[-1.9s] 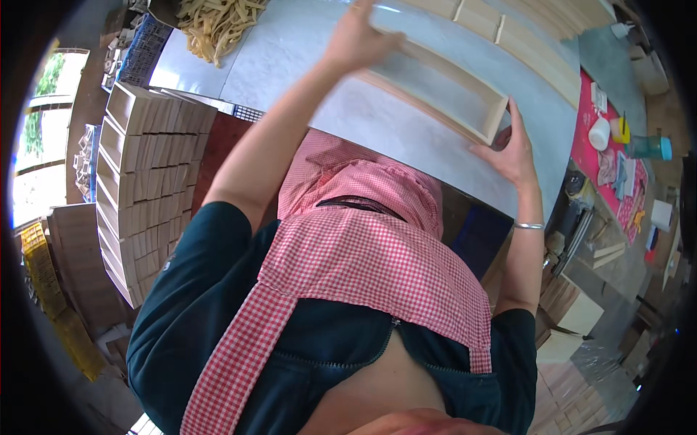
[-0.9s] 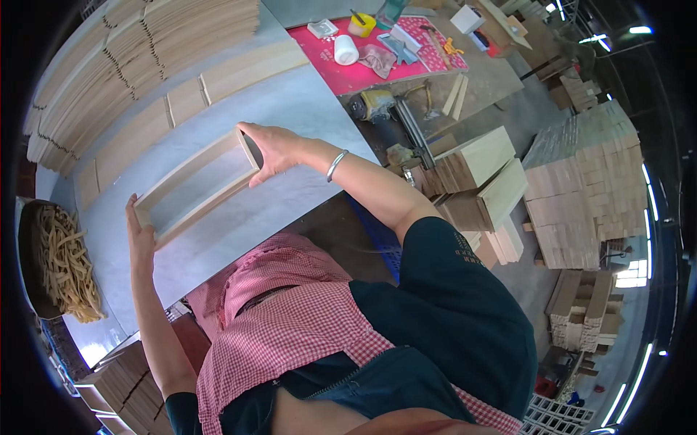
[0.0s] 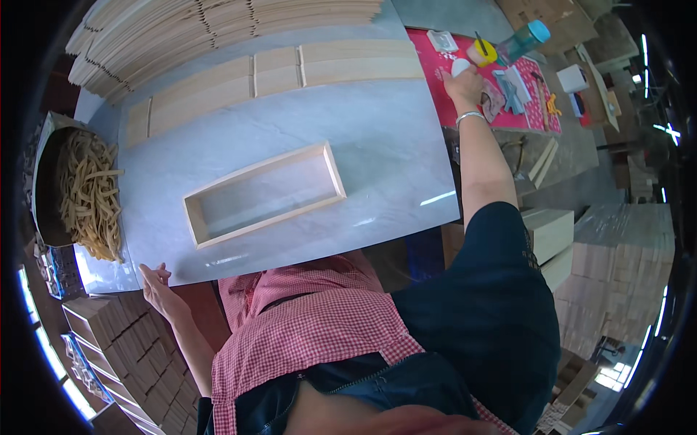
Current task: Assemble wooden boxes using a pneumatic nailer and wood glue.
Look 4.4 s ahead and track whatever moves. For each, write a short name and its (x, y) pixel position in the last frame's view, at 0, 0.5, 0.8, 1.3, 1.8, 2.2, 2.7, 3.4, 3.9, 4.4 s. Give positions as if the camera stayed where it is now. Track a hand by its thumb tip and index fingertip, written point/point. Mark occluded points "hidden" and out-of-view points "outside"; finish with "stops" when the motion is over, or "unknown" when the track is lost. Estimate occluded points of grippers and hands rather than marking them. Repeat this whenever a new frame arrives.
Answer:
white glue bottle with red nozzle: (462, 70) (419, 90) (271, 206) (234, 229) (217, 208) (221, 195) (288, 178) (372, 157) (394, 176) (387, 216)
left hand: (144, 268)/(164, 275) (269, 235)/(268, 219) (294, 238)/(287, 221) (300, 237)/(291, 221) (298, 239)/(289, 224) (300, 240)/(290, 225) (299, 241)/(287, 228) (294, 243)/(284, 233) stops
right hand: (448, 72)/(467, 74) (424, 93)/(439, 91) (284, 204)/(297, 168) (242, 229)/(247, 190) (223, 208)/(228, 172) (226, 196)/(234, 159) (290, 178)/(311, 142) (370, 157)/(398, 132) (392, 175)/(420, 151) (390, 219)/(413, 191)

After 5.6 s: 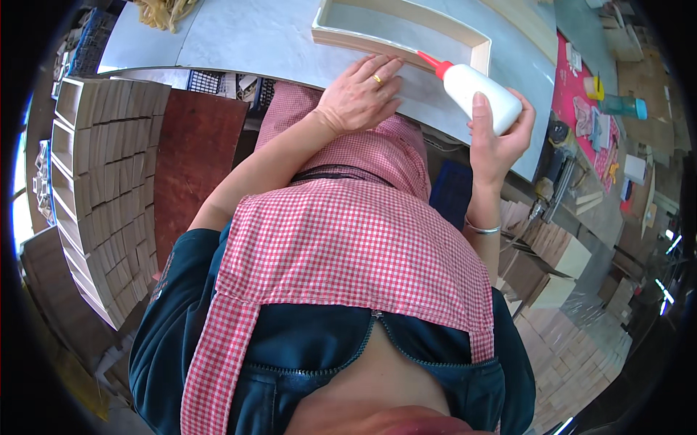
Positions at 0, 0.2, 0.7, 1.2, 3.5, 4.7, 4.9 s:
white glue bottle with red nozzle: (477, 95) (500, 112) (523, 136) (558, 123) hidden (575, 83) (575, 83)
thin wooden base panel: hidden hidden hidden hidden (541, 283) (408, 41) (417, 47)
left hand: (397, 100)/(399, 81) (398, 99)/(399, 80) (395, 100)/(397, 81) (389, 102)/(396, 81) (284, 25)/(289, 8) (285, 23)/(310, 19) (295, 40)/(319, 32)
right hand: (476, 98)/(506, 91) (500, 113)/(526, 112) (528, 137)/(549, 138) (567, 125)/(576, 135) (552, 275)/(540, 291) (485, 100)/(487, 83) (482, 113)/(485, 96)

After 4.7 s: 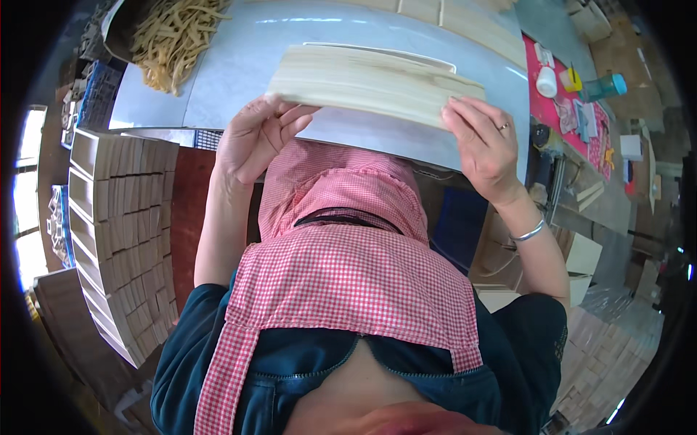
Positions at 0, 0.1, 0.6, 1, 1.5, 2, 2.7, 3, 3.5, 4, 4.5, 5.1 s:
thin wooden base panel: (372, 87) (383, 89) (379, 72) (385, 54) (382, 67) (370, 71) (370, 73) (382, 77) (386, 76) (390, 73) (378, 79) (377, 82)
left hand: (270, 87)/(291, 80) (281, 100)/(300, 89) (284, 93)/(300, 80) (278, 84)/(280, 75) (300, 91)/(294, 82) (297, 92)/(293, 84) (296, 93)/(292, 87) (292, 91)/(287, 85) (286, 93)/(280, 88) (279, 101)/(273, 88) (292, 68)/(284, 59) (293, 73)/(289, 69)
right hand: (452, 124)/(449, 108) (453, 137)/(450, 120) (445, 118)/(459, 59) (455, 92)/(451, 38) (446, 95)/(439, 47) (438, 104)/(433, 53) (430, 108)/(429, 53) (468, 98)/(476, 77) (456, 116)/(458, 117) (466, 109)/(467, 108) (450, 75)/(452, 77) (452, 78)/(455, 79)

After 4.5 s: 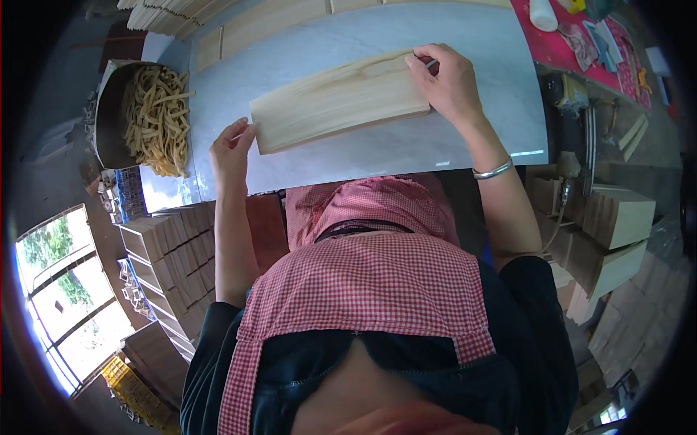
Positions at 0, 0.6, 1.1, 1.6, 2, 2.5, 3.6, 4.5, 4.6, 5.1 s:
yellow pneumatic nailer: (570, 109) (570, 109) (570, 109) (570, 109) (570, 109) (570, 109) (526, 123) (507, 114) (507, 98) (497, 87)
left hand: (258, 127)/(249, 118) (261, 129)/(259, 123) (274, 121)/(254, 97) (399, 109)/(384, 77) (401, 109)/(379, 88) (404, 107)/(382, 91) (423, 110)/(405, 75) (420, 107)/(399, 75) (418, 104)/(397, 70) (425, 106)/(406, 73)
right hand: (412, 61)/(417, 60) (417, 62)/(422, 59) (440, 82)/(441, 76) (438, 108)/(443, 106) (439, 109)/(445, 111) (450, 113)/(450, 109) (515, 147)/(519, 152) (487, 139)/(497, 148) (485, 130)/(494, 139) (476, 111)/(488, 119)

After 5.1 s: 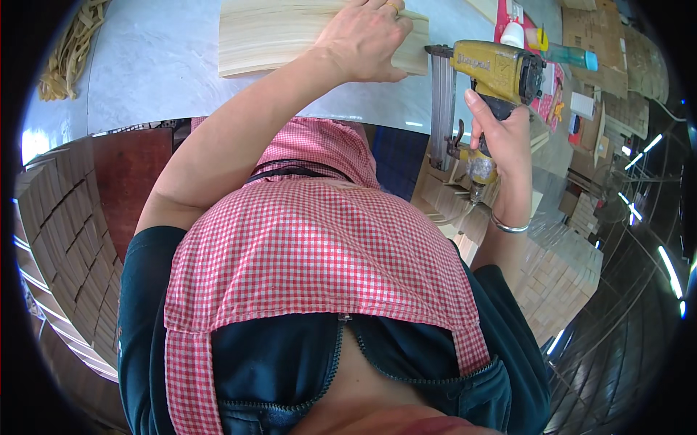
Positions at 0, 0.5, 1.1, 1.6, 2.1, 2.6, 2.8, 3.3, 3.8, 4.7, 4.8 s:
rectangular wooden box frame: (322, 52) (322, 52) (322, 52) (336, 49) (358, 40) (351, 43) (338, 40) (326, 39) (320, 39) (302, 38) (302, 38)
thin wooden base panel: (321, 36) (321, 36) (321, 36) (335, 32) (361, 24) (357, 27) (346, 27) (334, 22) (326, 22) (306, 28) (306, 28)
yellow pneumatic nailer: (488, 85) (496, 54) (491, 44) (496, 74) (462, 82) (457, 77) (468, 75) (383, 82) (377, 84) (356, 29) (356, 22)
left hand: (405, 67)/(398, 31) (391, 55)/(389, 26) (396, 61)/(397, 27) (271, 51)/(268, 11) (304, 59)/(294, 31) (298, 65)/(289, 33) (281, 70)/(276, 32) (282, 69)/(276, 26) (287, 72)/(277, 27) (240, 64)/(226, 41) (239, 63)/(224, 41)
right hand: (469, 95)/(469, 104) (483, 69)/(484, 80) (475, 52)/(481, 69) (476, 85)/(478, 96) (446, 103)/(450, 109) (441, 99)/(448, 104) (441, 101)/(448, 104) (362, 118)/(375, 110) (352, 122)/(364, 122) (338, 68)/(356, 60) (337, 63)/(355, 53)

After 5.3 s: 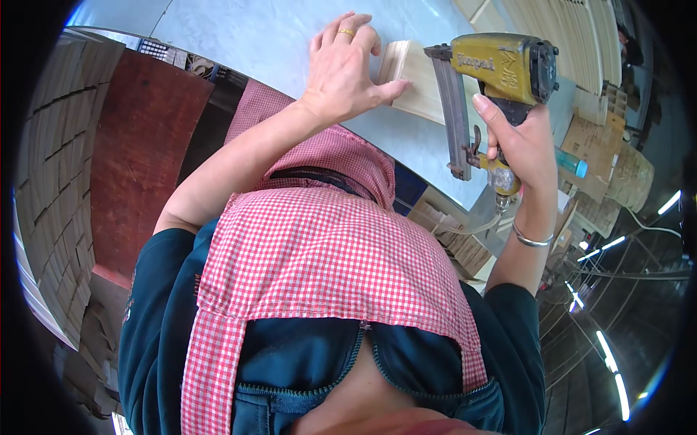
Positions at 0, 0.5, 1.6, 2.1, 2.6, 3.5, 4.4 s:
rectangular wooden box frame: (438, 91) (441, 88) (450, 99) (449, 100) (462, 97) (311, 2) hidden
thin wooden base panel: (444, 89) (447, 86) (460, 98) (459, 98) (470, 90) (302, 3) hidden
yellow pneumatic nailer: (494, 80) (492, 69) (524, 108) (527, 102) (520, 167) hidden hidden
left hand: (398, 82)/(373, 51) (393, 82)/(368, 53) (434, 108)/(449, 80) (433, 110)/(448, 80) (437, 102)/(449, 59) (282, 79)/(290, 63) unknown
right hand: (479, 102)/(481, 104) (478, 90)/(480, 95) (512, 122)/(507, 121) (515, 116)/(512, 117) (507, 181)/(515, 175) (494, 176)/(502, 175) (476, 93)/(489, 82)

